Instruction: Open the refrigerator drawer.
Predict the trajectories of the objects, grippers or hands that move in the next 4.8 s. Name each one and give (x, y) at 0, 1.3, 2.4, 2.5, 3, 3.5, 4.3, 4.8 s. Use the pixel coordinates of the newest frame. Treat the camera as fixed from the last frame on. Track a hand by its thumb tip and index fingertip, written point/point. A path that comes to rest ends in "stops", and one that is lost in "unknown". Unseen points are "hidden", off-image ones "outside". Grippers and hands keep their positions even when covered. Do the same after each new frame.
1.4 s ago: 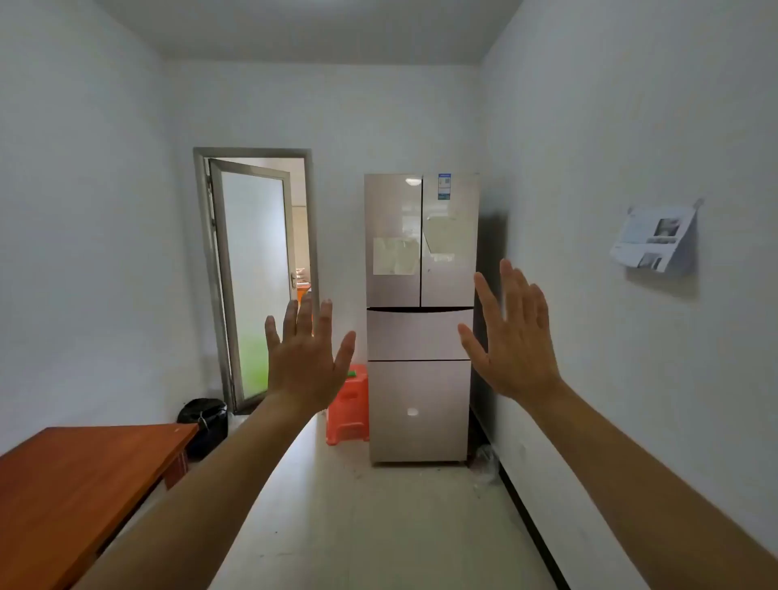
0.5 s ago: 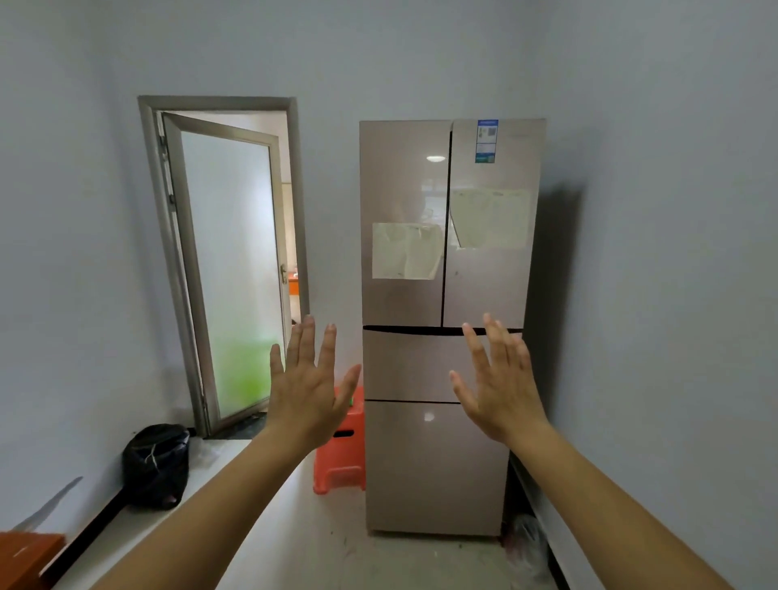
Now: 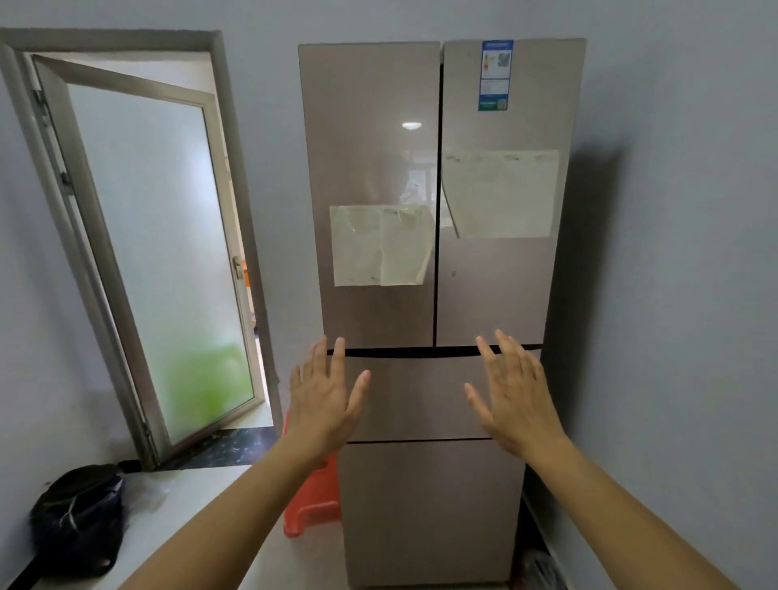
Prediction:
middle refrigerator door: (432, 398) (439, 397) (543, 495) (558, 496) (594, 494) (569, 426) stops
left hand: (363, 370)/(339, 337) (348, 353)/(333, 357) (528, 457)/(546, 426) (547, 457)/(572, 432) (587, 467)/(626, 436) (457, 419)/(452, 395) (402, 372)/(403, 370) (394, 369)/(402, 373)
right hand: (468, 384)/(483, 337) (380, 376)/(397, 365) (581, 480)/(576, 471) (620, 480)/(623, 477) (680, 512)/(706, 480) (523, 452)/(535, 427) (438, 375)/(438, 370) (440, 369)/(438, 369)

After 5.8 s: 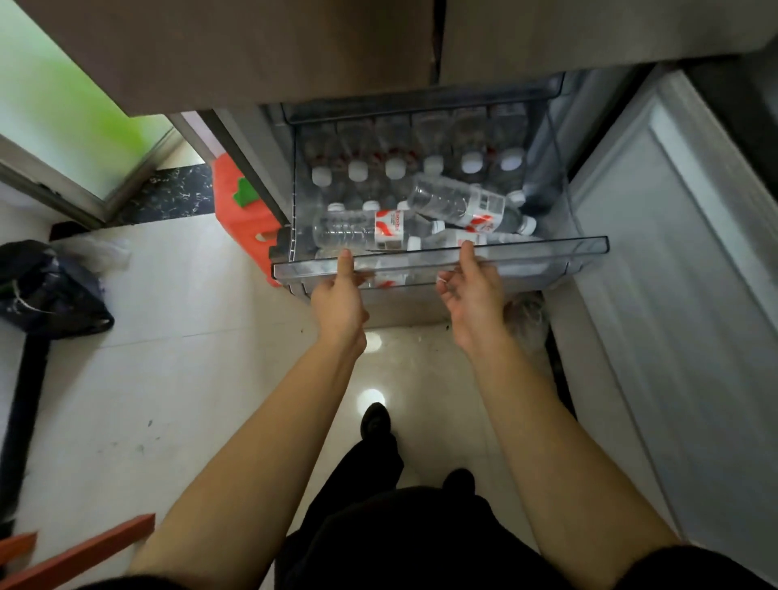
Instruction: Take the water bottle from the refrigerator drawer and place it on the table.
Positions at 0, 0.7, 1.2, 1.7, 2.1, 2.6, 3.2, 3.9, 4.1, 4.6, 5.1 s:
water bottle with white cap: (371, 229) (382, 225) (373, 227) (383, 195) (339, 177) (63, 589) hidden hidden hidden hidden outside
water bottle with white cap: (468, 243) (468, 243) (455, 247) (466, 213) (467, 173) (162, 511) hidden hidden hidden hidden outside
left hand: (344, 252)/(361, 275) (384, 225)/(367, 203) (400, 247)/(392, 208) (394, 209)/(371, 182) (381, 194)/(319, 137) (141, 569)/(4, 539) unknown
right hand: (462, 245)/(456, 257) (473, 222)/(478, 208) (467, 251)/(458, 236) (467, 231)/(471, 216) (449, 206)/(463, 140) (184, 519)/(137, 431) unknown

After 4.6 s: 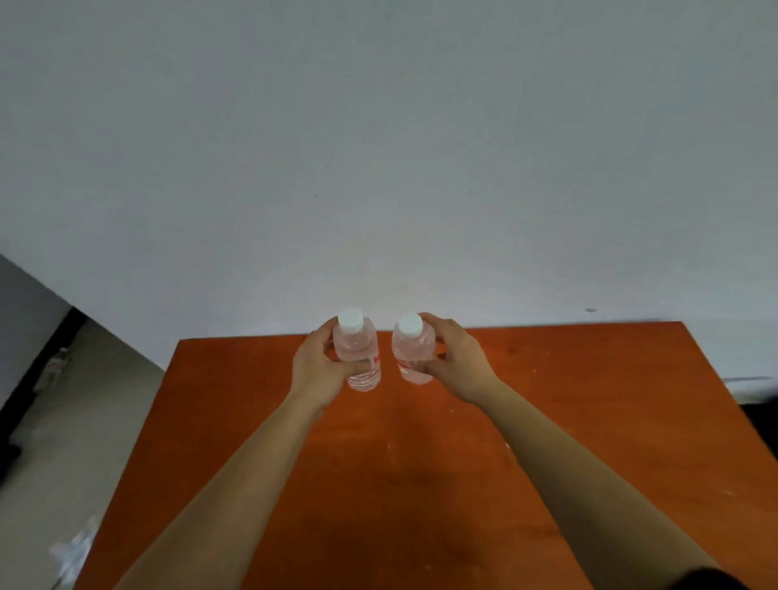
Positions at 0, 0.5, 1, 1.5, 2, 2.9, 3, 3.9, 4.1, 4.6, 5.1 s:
water bottle with white cap: (357, 350) (351, 316) stops
water bottle with white cap: (413, 349) (384, 312) stops
left hand: (373, 367)/(345, 320) (362, 319)/(341, 290) (338, 271)/(326, 243) (513, 277)/(497, 213) unknown
right hand: (406, 365)/(417, 316) (386, 323)/(404, 295) (400, 271)/(414, 246) (617, 329)/(695, 275) unknown

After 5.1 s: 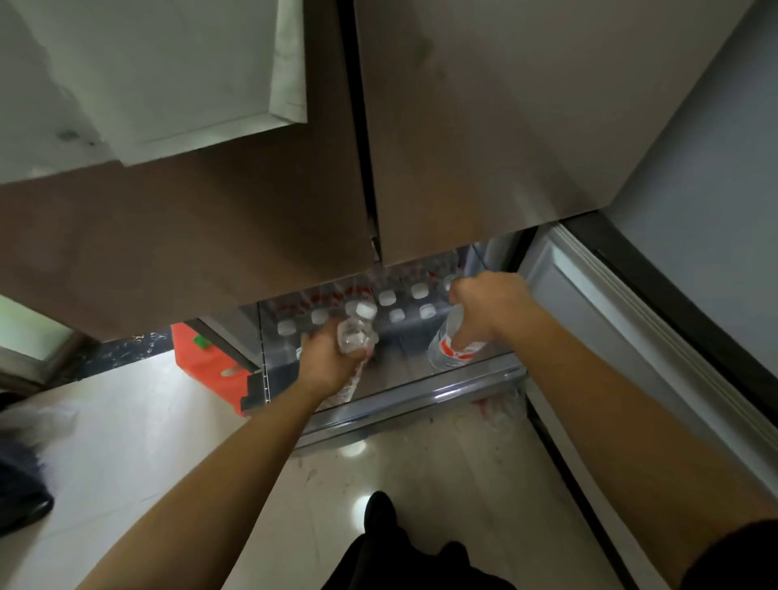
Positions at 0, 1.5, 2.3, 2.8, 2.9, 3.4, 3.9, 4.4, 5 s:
water bottle with white cap: (351, 349) outside hidden hidden hidden hidden hidden hidden hidden
water bottle with white cap: (459, 335) outside hidden hidden hidden hidden hidden hidden hidden
left hand: (376, 347)/(355, 329) outside unknown
right hand: (452, 340)/(461, 302) outside unknown

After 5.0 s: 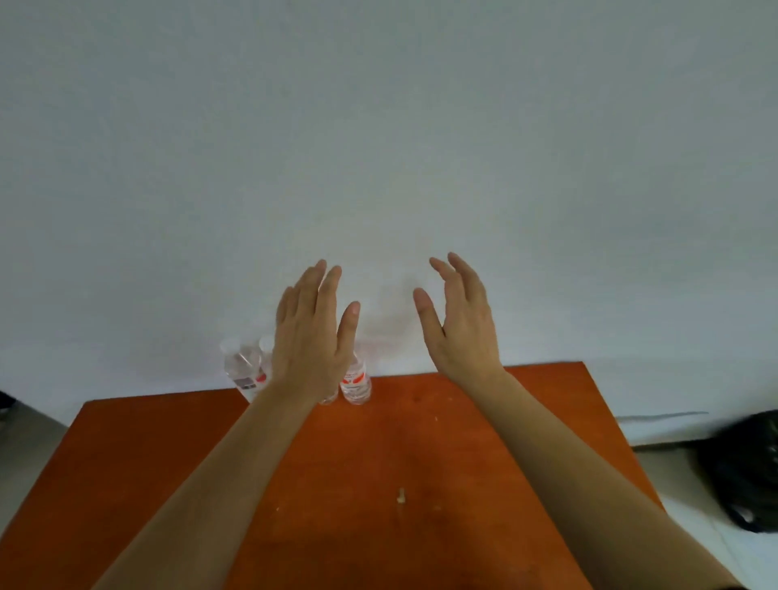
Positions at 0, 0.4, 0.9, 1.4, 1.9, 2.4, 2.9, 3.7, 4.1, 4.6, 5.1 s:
left hand: (352, 301)/(335, 271) (713, 370)/(663, 284) unknown
right hand: (421, 290)/(433, 261) outside unknown

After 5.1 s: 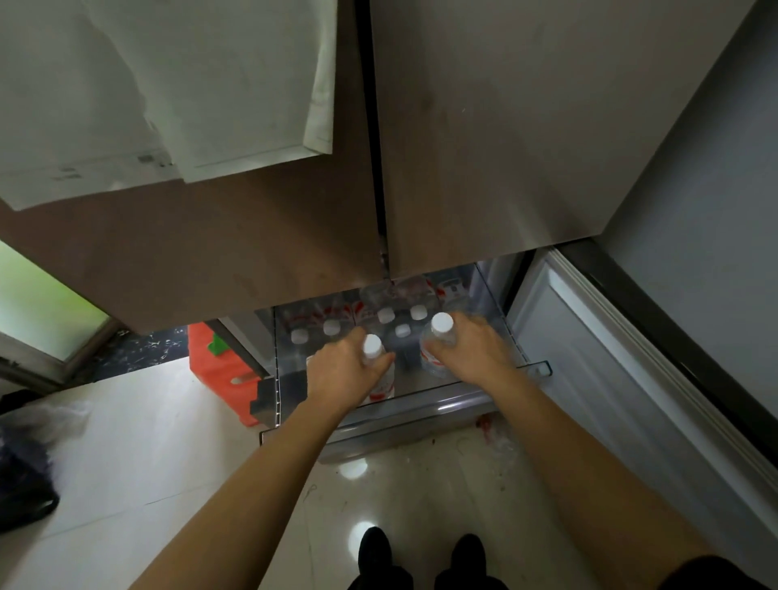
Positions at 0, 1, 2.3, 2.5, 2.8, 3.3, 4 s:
water bottle with white cap: (377, 370) (146, 478) hidden hidden hidden hidden hidden
water bottle with white cap: (439, 344) (248, 412) hidden hidden hidden hidden hidden
left hand: (392, 351)/(367, 349) (205, 440)/(130, 433) unknown
right hand: (425, 342)/(447, 326) (262, 409)/(267, 336) unknown

